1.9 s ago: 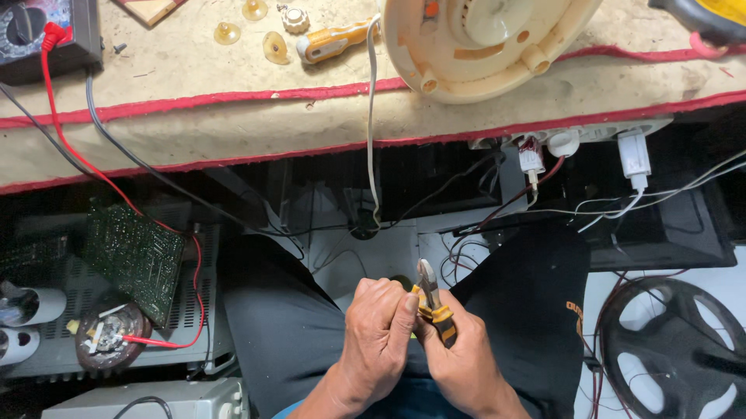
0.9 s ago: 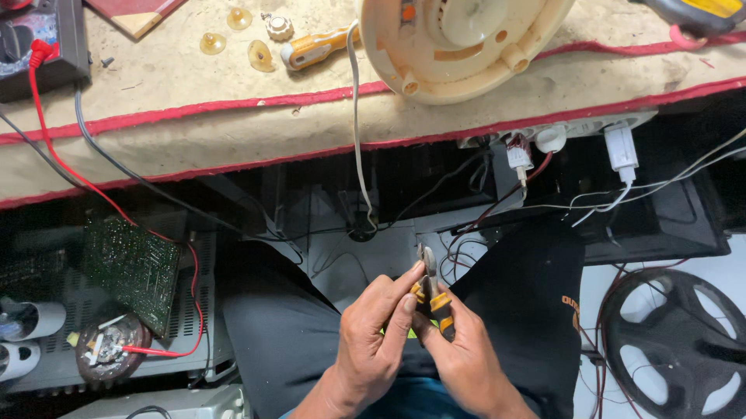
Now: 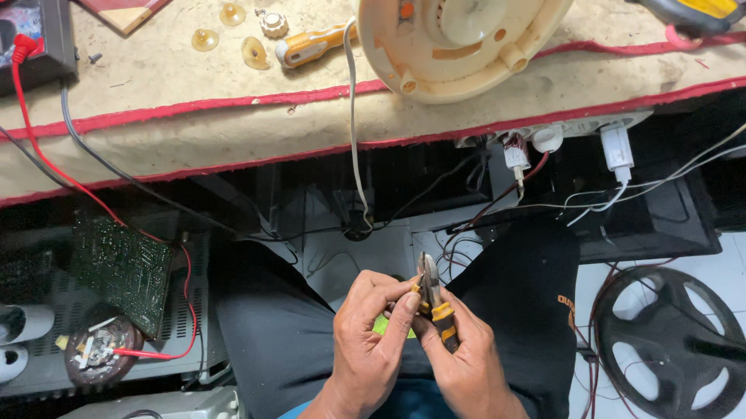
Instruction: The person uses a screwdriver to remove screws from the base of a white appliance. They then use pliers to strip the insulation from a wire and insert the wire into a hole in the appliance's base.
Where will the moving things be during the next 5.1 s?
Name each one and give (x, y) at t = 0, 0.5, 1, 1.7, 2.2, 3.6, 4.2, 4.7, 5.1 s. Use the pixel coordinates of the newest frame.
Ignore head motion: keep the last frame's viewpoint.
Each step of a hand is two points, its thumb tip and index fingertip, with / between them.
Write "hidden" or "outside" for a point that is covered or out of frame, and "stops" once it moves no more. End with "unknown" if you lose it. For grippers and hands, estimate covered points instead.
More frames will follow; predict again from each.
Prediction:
yellow and black cutting pliers: (435, 305) (433, 307) (428, 309) (419, 334) (423, 321) (432, 312) stops
thin yellow screwdriver: (414, 290) (413, 290) (392, 288) (371, 286) (347, 265) (411, 293) (413, 297) (412, 297) (415, 303)
left hand: (415, 303)/(423, 285) (411, 304)/(418, 285) (390, 299)/(405, 294) (403, 303)/(396, 308) (366, 267)/(369, 245) (407, 306)/(413, 290) (407, 310)/(414, 293) (407, 311)/(412, 296) (409, 315)/(414, 300)
right hand: (416, 326)/(419, 291) (418, 328)/(415, 296) (413, 339)/(409, 288) (413, 371)/(387, 335) (412, 348)/(400, 307) (413, 333)/(410, 302) (413, 334)/(410, 302) (411, 335)/(409, 301) (409, 330)/(405, 314)

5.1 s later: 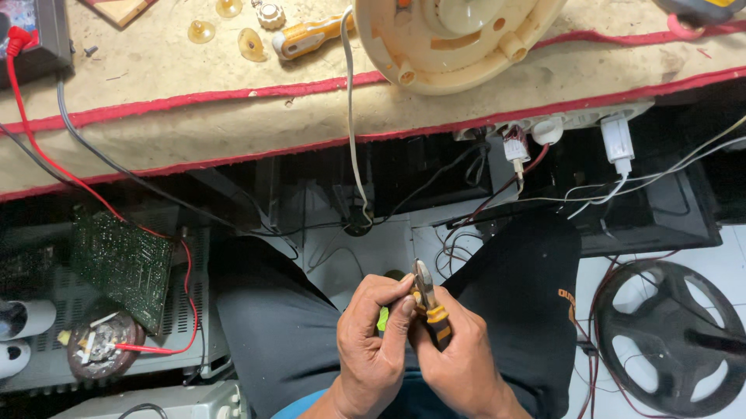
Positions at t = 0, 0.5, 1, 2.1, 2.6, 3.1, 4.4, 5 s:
left hand: (410, 307)/(414, 292) (408, 308)/(413, 293) (408, 309)/(409, 296) (400, 300)/(403, 286) (398, 297)/(402, 288) (400, 298)/(402, 290) stops
right hand: (409, 323)/(405, 307) (401, 322)/(401, 322) (400, 316)/(402, 319) (406, 321)/(400, 304) (410, 328)/(412, 327) (407, 329)/(404, 318) (397, 307)/(394, 304) (410, 302)/(410, 307)

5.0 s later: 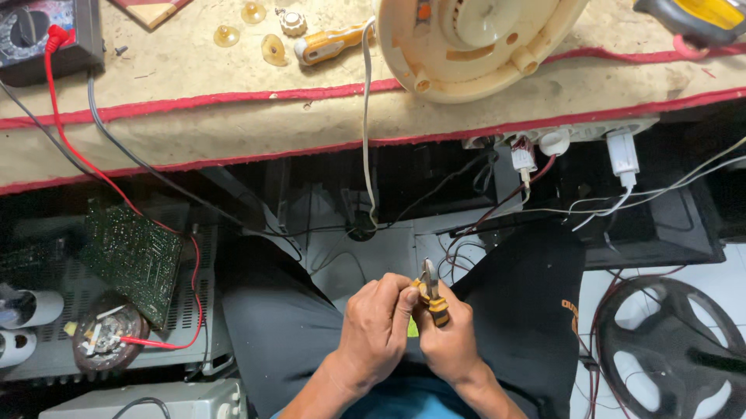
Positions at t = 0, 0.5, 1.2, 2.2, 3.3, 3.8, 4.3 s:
yellow and black cutting pliers: (435, 301) (433, 307) (469, 287) (437, 312) (438, 313) (442, 309) (495, 285)
thin yellow screwdriver: (415, 285) (407, 297) (384, 280) (405, 300) (412, 303) (417, 302) (423, 328)
left hand: (411, 299)/(411, 302) (402, 321)/(391, 325) (374, 303)/(390, 319) (400, 323)/(410, 318) (407, 325)/(416, 327) (414, 327)/(419, 325) (417, 348)/(433, 371)
right hand: (415, 304)/(415, 310) (414, 314)/(412, 316) (438, 299)/(440, 312) (417, 331)/(413, 290) (420, 333)/(415, 305) (425, 319)/(433, 330) (476, 282)/(481, 283)

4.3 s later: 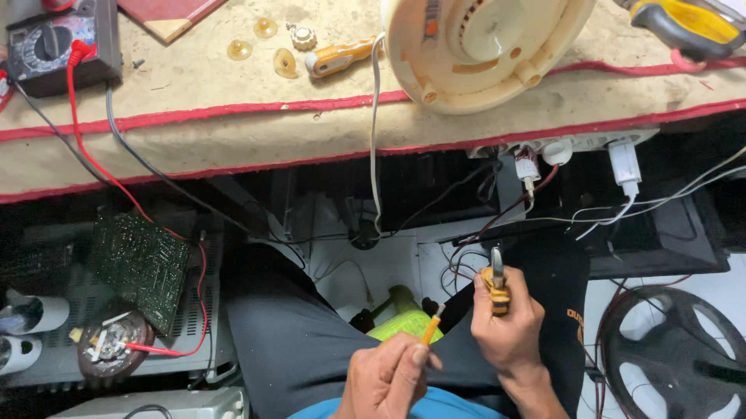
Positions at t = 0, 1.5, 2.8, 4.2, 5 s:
yellow and black cutting pliers: (498, 291) (450, 327) (452, 316) (615, 50) (620, 50)
thin yellow screwdriver: (428, 333) (418, 313) (416, 307) (289, 101) (463, 186)
left hand: (422, 352)/(438, 376) (406, 326)/(424, 351) (408, 329)/(412, 332) (307, 108)/(296, 97) (473, 194)/(518, 177)
right hand: (479, 288)/(484, 288) (433, 342)/(424, 307) (437, 335)/(434, 294) (612, 104)/(630, 84) (465, 250)/(476, 243)

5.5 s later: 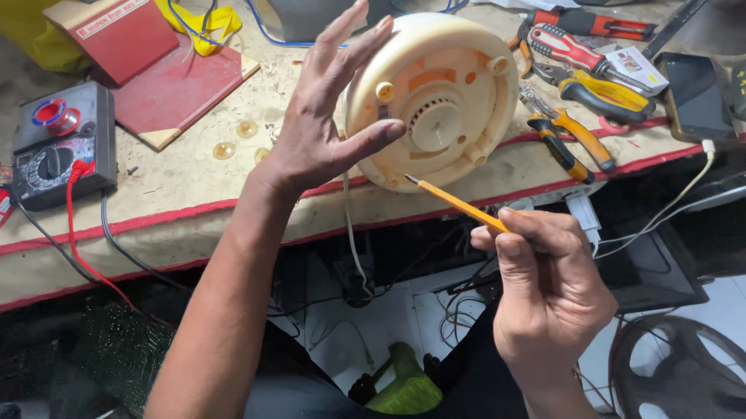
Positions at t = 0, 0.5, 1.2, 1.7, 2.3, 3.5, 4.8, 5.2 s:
thin yellow screwdriver: (469, 211) (455, 158) (382, 109) (409, 109) (389, 105) (331, 65) (342, 74) (340, 74)
round white appliance: (430, 104) (423, 81) (407, 75) stops
left hand: (403, 132)/(389, 37) (366, 56)/(363, 13) (333, 54)/(333, 25) (332, 57)/(332, 29) (329, 57)/(332, 29) (329, 53)/(324, 24) stops
right hand: (509, 243)/(511, 227) (468, 183)/(506, 170) (411, 154)/(425, 145) (440, 146)/(457, 145) (419, 142)/(431, 137) (341, 81)/(338, 83) (349, 90)/(346, 88) (351, 94)/(342, 92)

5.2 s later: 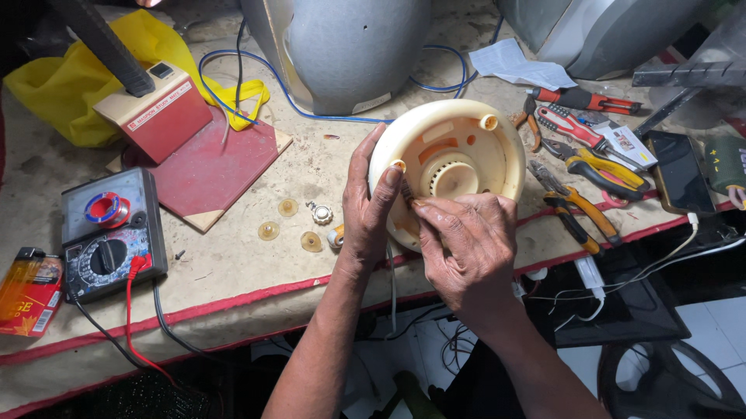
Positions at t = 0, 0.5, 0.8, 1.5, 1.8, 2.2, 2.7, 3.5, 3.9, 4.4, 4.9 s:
thin yellow screwdriver: (411, 201) (412, 204) (414, 205) (414, 206) (414, 207) hidden hidden hidden hidden (433, 210) hidden
round white appliance: (446, 176) (448, 177) (448, 178) (450, 181) (450, 180) (449, 179) (449, 181) (449, 181) (447, 181) (452, 185) (462, 196)
left hand: (395, 175)/(376, 131) (397, 177)/(379, 132) (399, 179)/(380, 132) (402, 182)/(381, 134) (401, 181)/(381, 133) (402, 179)/(381, 132) (400, 182)/(381, 134) (400, 183)/(381, 135) (396, 182)/(378, 134) (409, 192)/(383, 138) (434, 214)/(407, 154)
right hand: (421, 217)/(415, 218) (415, 218)/(416, 218) (417, 214)/(424, 217) (422, 217)/(419, 221) (420, 214)/(423, 218) (432, 213)/(419, 216) (412, 216)/(422, 219) (429, 216)/(420, 221) (439, 218)/(413, 220) (438, 228)/(429, 219) (438, 272)/(451, 251)

